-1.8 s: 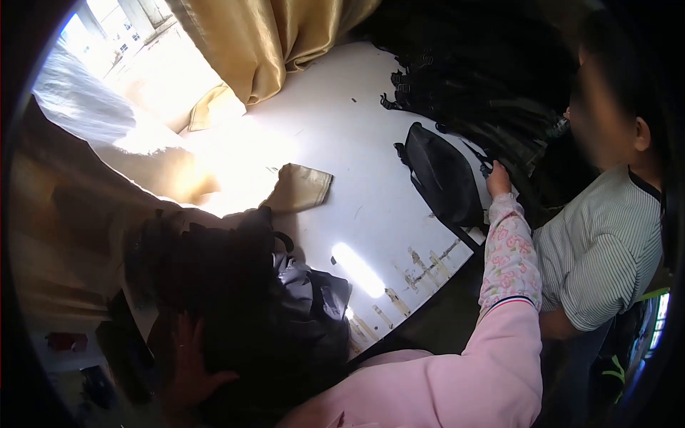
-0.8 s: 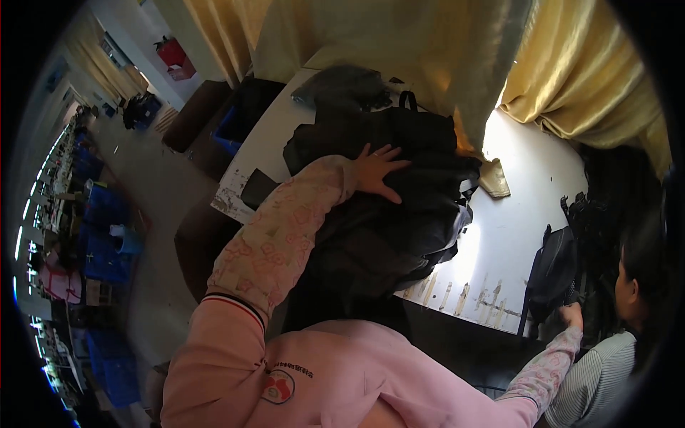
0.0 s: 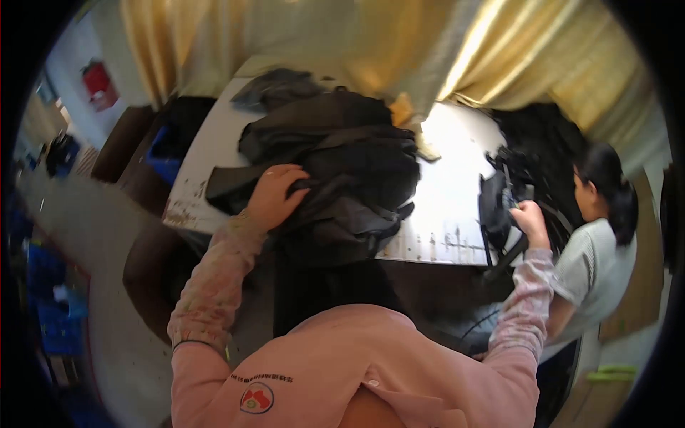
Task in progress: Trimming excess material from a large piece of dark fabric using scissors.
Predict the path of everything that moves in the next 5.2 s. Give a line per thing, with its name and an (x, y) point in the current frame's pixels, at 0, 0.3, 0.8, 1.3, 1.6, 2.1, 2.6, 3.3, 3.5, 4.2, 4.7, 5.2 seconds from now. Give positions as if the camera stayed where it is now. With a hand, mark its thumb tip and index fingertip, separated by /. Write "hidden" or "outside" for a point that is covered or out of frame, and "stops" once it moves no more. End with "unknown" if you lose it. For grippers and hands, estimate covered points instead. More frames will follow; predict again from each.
black-handled scissors: (508, 195) (495, 211) (439, 177) (515, 168) (505, 186) (464, 190) (523, 160) (388, 203) (416, 195) (452, 251) (449, 246) (364, 277)
dark fabric bag shell: (326, 214) (327, 205) (327, 175) (332, 177) (335, 180) (330, 161) (326, 179) (304, 162) (307, 166) (345, 293) (365, 293) (344, 296)
dark shoulder strap: (505, 257) (472, 255) (414, 214) (495, 167) (482, 197) (475, 176) (496, 159) (498, 164) (498, 164) hidden hidden hidden
left hand: (306, 193)/(306, 177) (301, 176)/(302, 165) (304, 81)/(298, 90) (292, 81)/(295, 81) (305, 79)/(307, 81) (302, 41)/(307, 42) (296, 74)/(297, 75) (289, 44)/(293, 48) (240, 45)/(246, 48) (287, 312)/(289, 298) (315, 320)/(315, 307) (326, 296)/(327, 287)
right hand: (516, 213)/(519, 218) (488, 224)/(486, 220) (412, 194)/(421, 192) (505, 172)/(503, 180) (492, 186)/(492, 187) (469, 201)/(473, 198) (527, 166)/(526, 167) (373, 220)/(384, 212) (400, 210)/(407, 201) (447, 271)/(452, 261) (443, 266)/(448, 255) (386, 289)/(384, 261)

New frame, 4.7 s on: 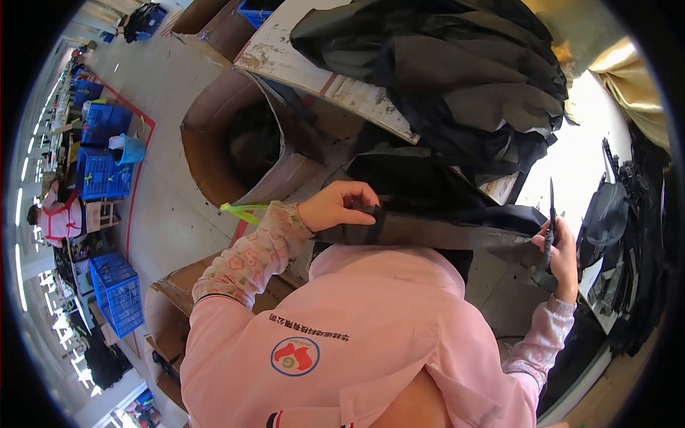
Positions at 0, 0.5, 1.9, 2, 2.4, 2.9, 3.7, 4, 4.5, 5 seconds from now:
black-handled scissors: (551, 223) (454, 202) (460, 214) (460, 215) (512, 206) (629, 246) (599, 160) (537, 228) (545, 231) (562, 247)
dark fabric bag shell: (439, 219) (414, 210) (418, 212) (419, 213) (426, 205) (454, 198) (488, 124) (493, 124) (487, 132) (486, 125)
left hand: (371, 226)/(377, 211) (397, 204)/(404, 192) (403, 214)/(407, 202) (402, 214)/(408, 204) (379, 186)/(378, 176) (364, 131)/(369, 107) (400, 145)/(409, 129) (405, 135)/(418, 123) (400, 119)/(405, 112) (385, 130)/(392, 126)
right hand: (534, 241)/(544, 232) (471, 231)/(485, 195) (483, 240)/(489, 216) (482, 241)/(489, 217) (504, 233)/(518, 218) (600, 256)/(613, 251) (590, 161)/(598, 156) (533, 228)/(543, 220) (538, 228)/(545, 225) (549, 246)/(557, 247)

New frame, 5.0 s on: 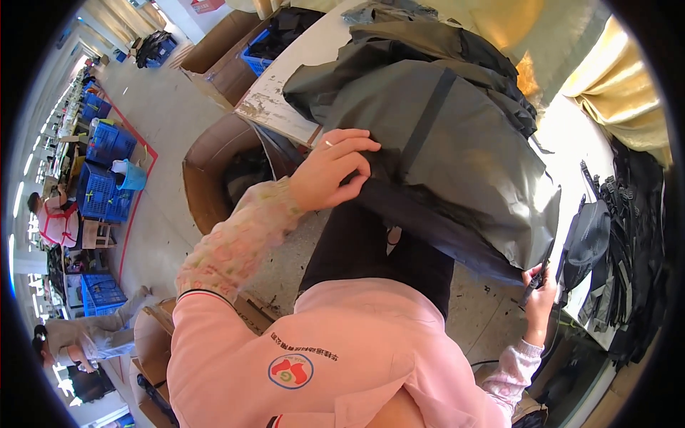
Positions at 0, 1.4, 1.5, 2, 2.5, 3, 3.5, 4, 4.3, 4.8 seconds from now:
black-handled scissors: (542, 273) (452, 224) (453, 223) (542, 205) (522, 141) (572, 231) (566, 229) (511, 211) (524, 226) (483, 122)
dark fabric bag shell: (449, 166) (425, 197) (426, 196) (322, 208) (248, 170) stops
dark fabric bag shell: hidden hidden hidden (440, 144) (440, 144) (454, 155) (450, 179) (443, 163) (403, 31) (161, 43)
left hand: (361, 175)/(366, 171) (404, 231)/(410, 217) (404, 233)/(410, 216) (156, 137)/(156, 129) (306, 163)/(306, 142) (358, 144)/(353, 130) (414, 163)/(413, 128) (438, 127)/(426, 127) unknown
right hand: (528, 273)/(536, 274) (455, 255)/(486, 228) (464, 252)/(487, 229) (519, 220)/(541, 217) (515, 157)/(526, 145) (556, 230)/(564, 225) (555, 224)/(559, 221) (485, 215)/(494, 208) (500, 220)/(512, 220) (438, 125)/(472, 115)

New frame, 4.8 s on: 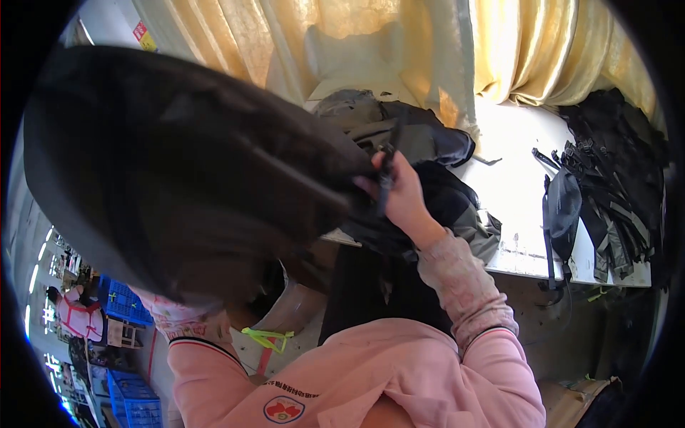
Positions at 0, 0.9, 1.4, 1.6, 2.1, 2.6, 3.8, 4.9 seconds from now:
black-handled scissors: (386, 169) (490, 241) (501, 242) (494, 241) (409, 255) (396, 259) (482, 260) (462, 291)
dark fabric bag shell: (198, 171) (399, 266) (393, 273) (395, 273) (365, 268) (352, 272) (355, 248) (378, 249)
left hand: (77, 144)/(99, 113) (342, 261)/(342, 245) (341, 258)/(341, 252) (330, 258)/(331, 250) (352, 260)/(357, 253) (356, 267)/(360, 260) (325, 198)/(327, 194) (371, 272)/(376, 250)
right hand: (359, 185)/(376, 169) (480, 258)/(488, 248) (490, 254)/(497, 247) (484, 254)/(492, 244) (428, 274)/(432, 249) (412, 282)/(423, 252) (463, 278)/(475, 265) (446, 303)/(452, 297)

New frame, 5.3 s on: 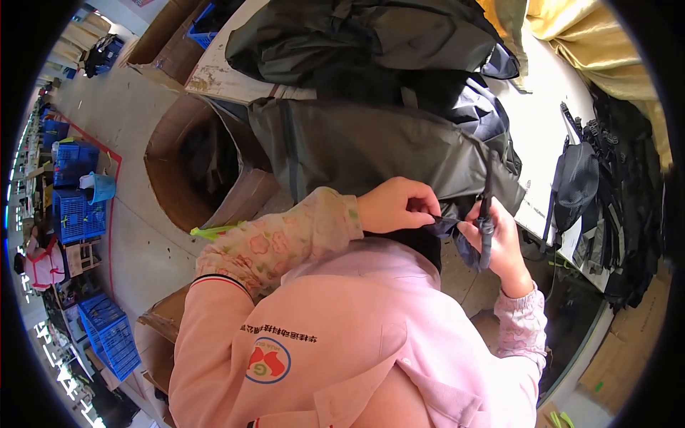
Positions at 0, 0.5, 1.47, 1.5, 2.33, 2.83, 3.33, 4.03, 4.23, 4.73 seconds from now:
black-handled scissors: (486, 212) (474, 222) (519, 196) (522, 193) (505, 180) (552, 194) (528, 195) (488, 198) (464, 245) (520, 246)
dark fabric bag shell: (385, 155) (381, 165) (388, 192) (359, 187) (209, 137) stops
dark fabric bag shell: (439, 96) (439, 96) (439, 96) (439, 96) (448, 113) (515, 109) hidden (434, 143) (440, 162) (502, 166)
left hand: (428, 224)/(435, 216) (429, 225)/(430, 220) (313, 166)/(318, 154) (267, 145)/(272, 130) (405, 147)/(431, 144) (478, 78)/(472, 78) (409, 196)/(424, 179) (331, 141)/(337, 125) (409, 124)/(426, 117) (374, 63)/(374, 60)
right hand: (464, 228)/(477, 219) (504, 240)/(510, 223) (504, 210)/(524, 201) (506, 203)/(527, 197) (492, 193)/(507, 181) (536, 190)/(542, 187) unknown

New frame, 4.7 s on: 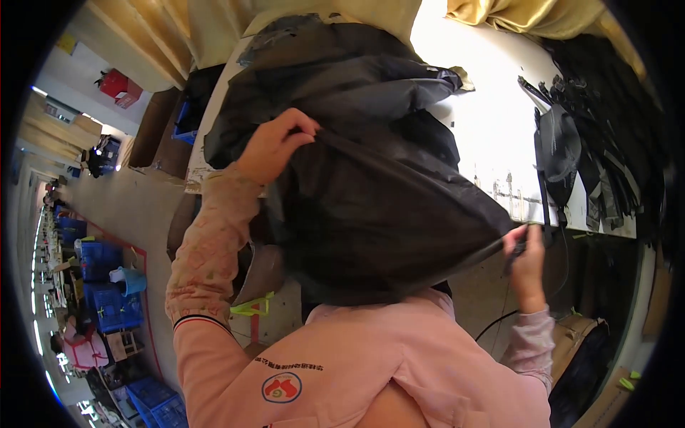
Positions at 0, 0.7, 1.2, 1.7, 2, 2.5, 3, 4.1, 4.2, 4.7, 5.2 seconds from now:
black-handled scissors: (519, 246) (536, 159) (526, 174) (488, 180) (426, 208) (423, 212) (426, 213) (487, 210) (487, 213) (455, 238) (484, 233)
dark fabric bag shell: (380, 214) (429, 232) (399, 228) (381, 230) (358, 239) (351, 252) (353, 253) (349, 173) (350, 157) (359, 165) (353, 179)
left hand: (315, 139)/(313, 137) (365, 307)/(370, 272) (323, 218)/(331, 204) (339, 221)/(350, 206) (358, 231)/(370, 218) (366, 236)/(378, 226) (367, 236)/(380, 225) (303, 82)/(315, 67) (295, 68)/(305, 43) (305, 206)/(310, 187) (287, 198)/(282, 188)
right hand: (514, 239)/(516, 238) (526, 172)/(533, 163) (517, 182)/(524, 178) (486, 201)/(497, 179) (454, 236)/(452, 192) (458, 226)/(452, 200) (454, 240)/(454, 205) (469, 234)/(487, 209) (465, 233)/(483, 211) (448, 246)/(455, 232) (477, 230)/(482, 229)

